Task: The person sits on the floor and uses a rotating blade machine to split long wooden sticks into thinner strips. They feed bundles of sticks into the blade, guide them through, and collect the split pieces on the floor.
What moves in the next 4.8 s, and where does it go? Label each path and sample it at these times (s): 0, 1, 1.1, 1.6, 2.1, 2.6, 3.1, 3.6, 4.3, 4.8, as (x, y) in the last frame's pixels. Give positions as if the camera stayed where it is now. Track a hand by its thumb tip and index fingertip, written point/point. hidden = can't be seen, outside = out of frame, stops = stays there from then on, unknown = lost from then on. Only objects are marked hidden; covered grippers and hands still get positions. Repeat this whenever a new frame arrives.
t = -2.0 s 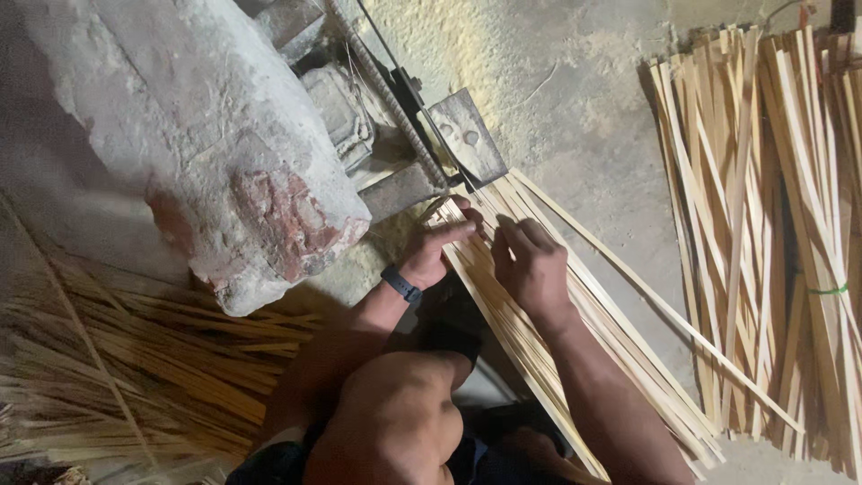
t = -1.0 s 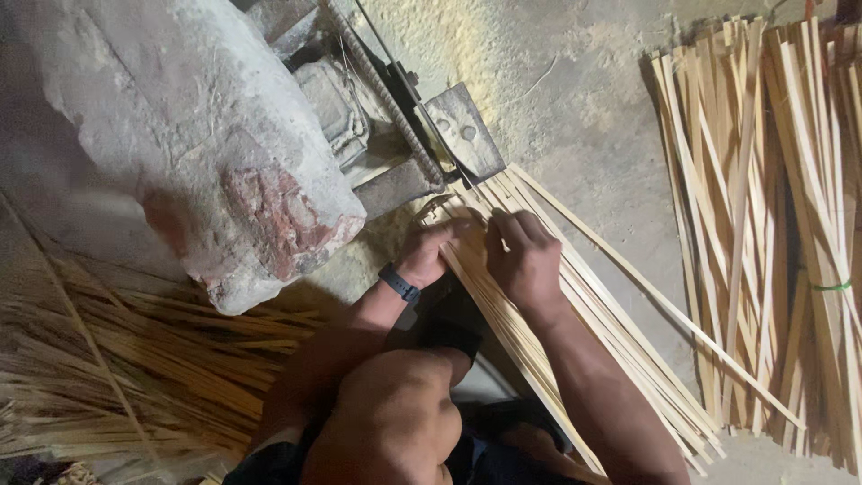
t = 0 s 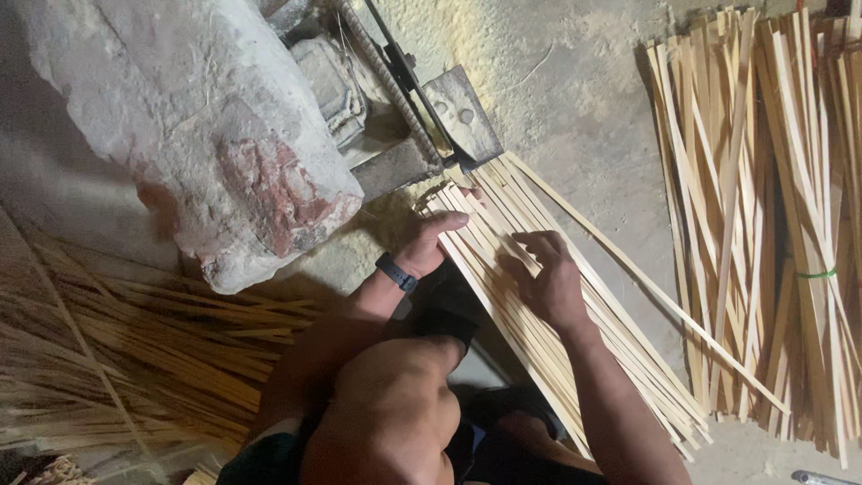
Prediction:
left hand: (456, 219)/(467, 198) (450, 221)/(463, 215) (448, 217)/(457, 215) (459, 215)/(467, 214) (448, 213)/(461, 207) (461, 213)/(472, 206) (452, 216)/(467, 212) (460, 207)/(470, 202) (456, 226)/(469, 215) (469, 213)/(477, 210)
right hand: (508, 263)/(516, 242) (496, 208)/(494, 195) (487, 199)/(485, 185) (509, 255)/(511, 235) (491, 203)/(488, 198) (525, 252)/(525, 232) (510, 228)/(511, 224) (495, 212)/(491, 205) (492, 199)/(487, 189) (518, 247)/(517, 227)

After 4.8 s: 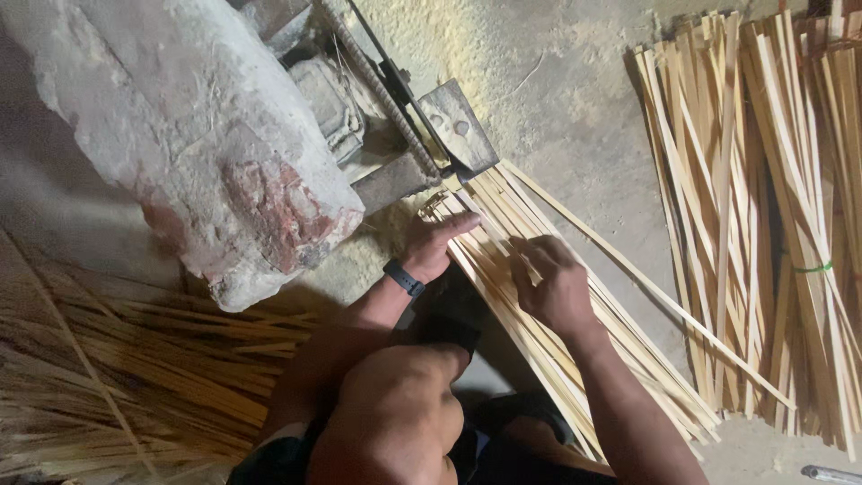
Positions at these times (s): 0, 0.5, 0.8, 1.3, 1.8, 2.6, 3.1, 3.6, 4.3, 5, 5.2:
right hand: (519, 255)/(517, 235) (509, 238)/(505, 232) (493, 213)/(491, 206) (531, 254)/(533, 234) (512, 251)/(505, 243) (516, 241)/(517, 224) (500, 226)/(499, 211) (508, 231)/(502, 217) (488, 214)/(489, 206) (510, 238)/(508, 226) (495, 220)/(493, 213)

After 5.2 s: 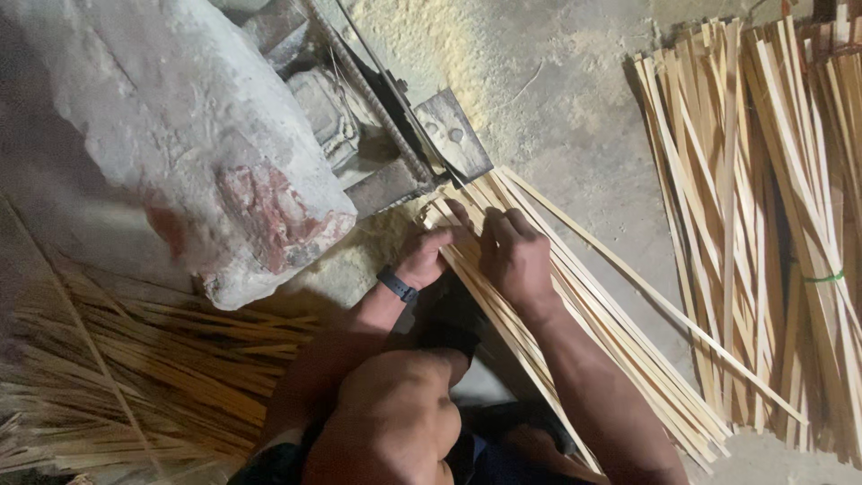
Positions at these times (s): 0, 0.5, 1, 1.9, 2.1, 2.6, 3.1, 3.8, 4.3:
left hand: (453, 231)/(463, 217) (462, 227)/(467, 219) (459, 231)/(464, 220) (462, 235)/(466, 218) (456, 230)/(467, 220) (471, 227)/(487, 224) (455, 235)/(460, 223) (457, 229)/(463, 217) (462, 221)/(470, 215)
right hand: (488, 226)/(485, 219) (522, 257)/(519, 244) (480, 219)/(478, 215) (506, 242)/(502, 230) (480, 216)/(477, 209) (510, 266)/(508, 248) (466, 219)/(469, 200) (473, 219)/(475, 214) (506, 280)/(508, 253)

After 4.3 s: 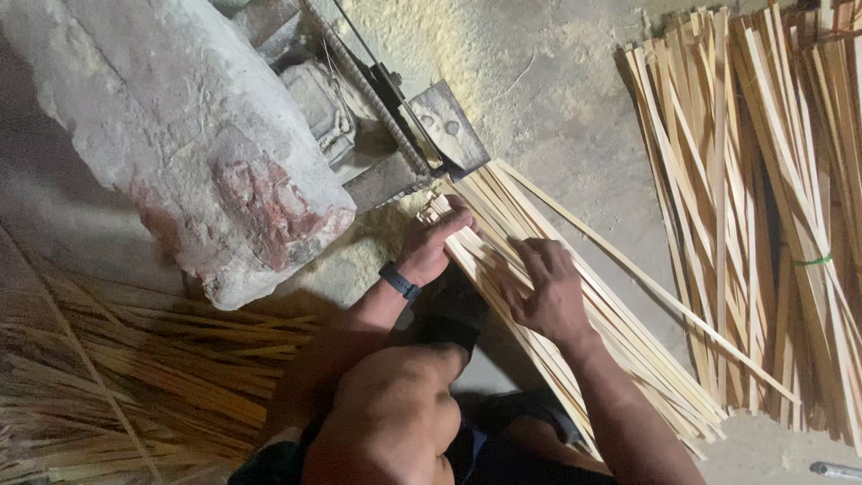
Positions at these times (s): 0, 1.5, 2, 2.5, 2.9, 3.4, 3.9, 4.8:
left hand: (460, 215)/(468, 209) (455, 226)/(466, 213) (452, 233)/(472, 218) (456, 225)/(461, 220) (465, 227)/(471, 222) (454, 225)/(461, 212) stops
right hand: (508, 272)/(510, 245) (499, 227)/(495, 214) (518, 253)/(517, 234) (481, 212)/(476, 200) (507, 267)/(508, 245) (505, 235)/(502, 224) (509, 239)/(505, 223) (516, 255)/(515, 235)

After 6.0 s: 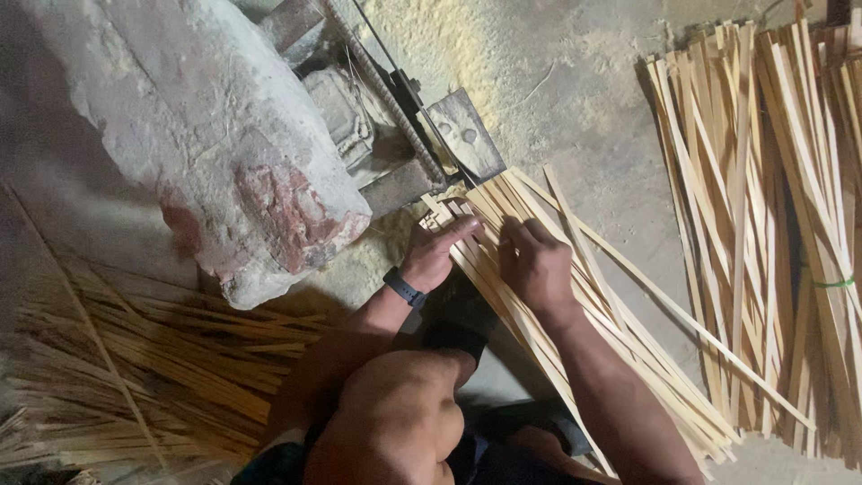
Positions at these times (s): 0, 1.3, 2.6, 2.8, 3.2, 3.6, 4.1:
left hand: (462, 229)/(475, 215) (462, 231)/(482, 218) (470, 230)/(472, 215) (463, 233)/(466, 214) (469, 230)/(469, 216) (479, 235)/(477, 218) (473, 223)/(474, 211)
right hand: (504, 232)/(503, 224) (502, 232)/(498, 224) (516, 241)/(516, 229) (496, 231)/(497, 228) (520, 253)/(519, 249) (543, 268)/(538, 273) (518, 272)/(518, 262)

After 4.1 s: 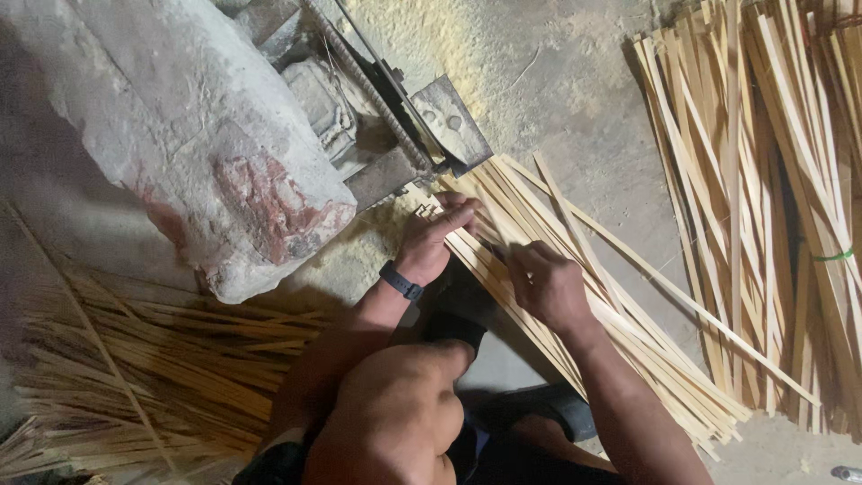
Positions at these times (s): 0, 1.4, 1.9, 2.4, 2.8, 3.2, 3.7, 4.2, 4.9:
left hand: (463, 213)/(464, 201) (463, 223)/(472, 212) (463, 229)/(464, 230) (470, 234)/(475, 229) (465, 226)/(476, 220) (442, 219)/(457, 211) (458, 216)/(468, 210) (459, 227)/(466, 214) (462, 222)/(473, 211)
right hand: (509, 259)/(509, 249) (507, 234)/(506, 226) (504, 227)/(501, 212) (512, 260)/(511, 252) (517, 244)/(515, 227) (473, 203)/(479, 209) (501, 231)/(500, 216) (476, 208)/(479, 213) (496, 221)/(495, 214)

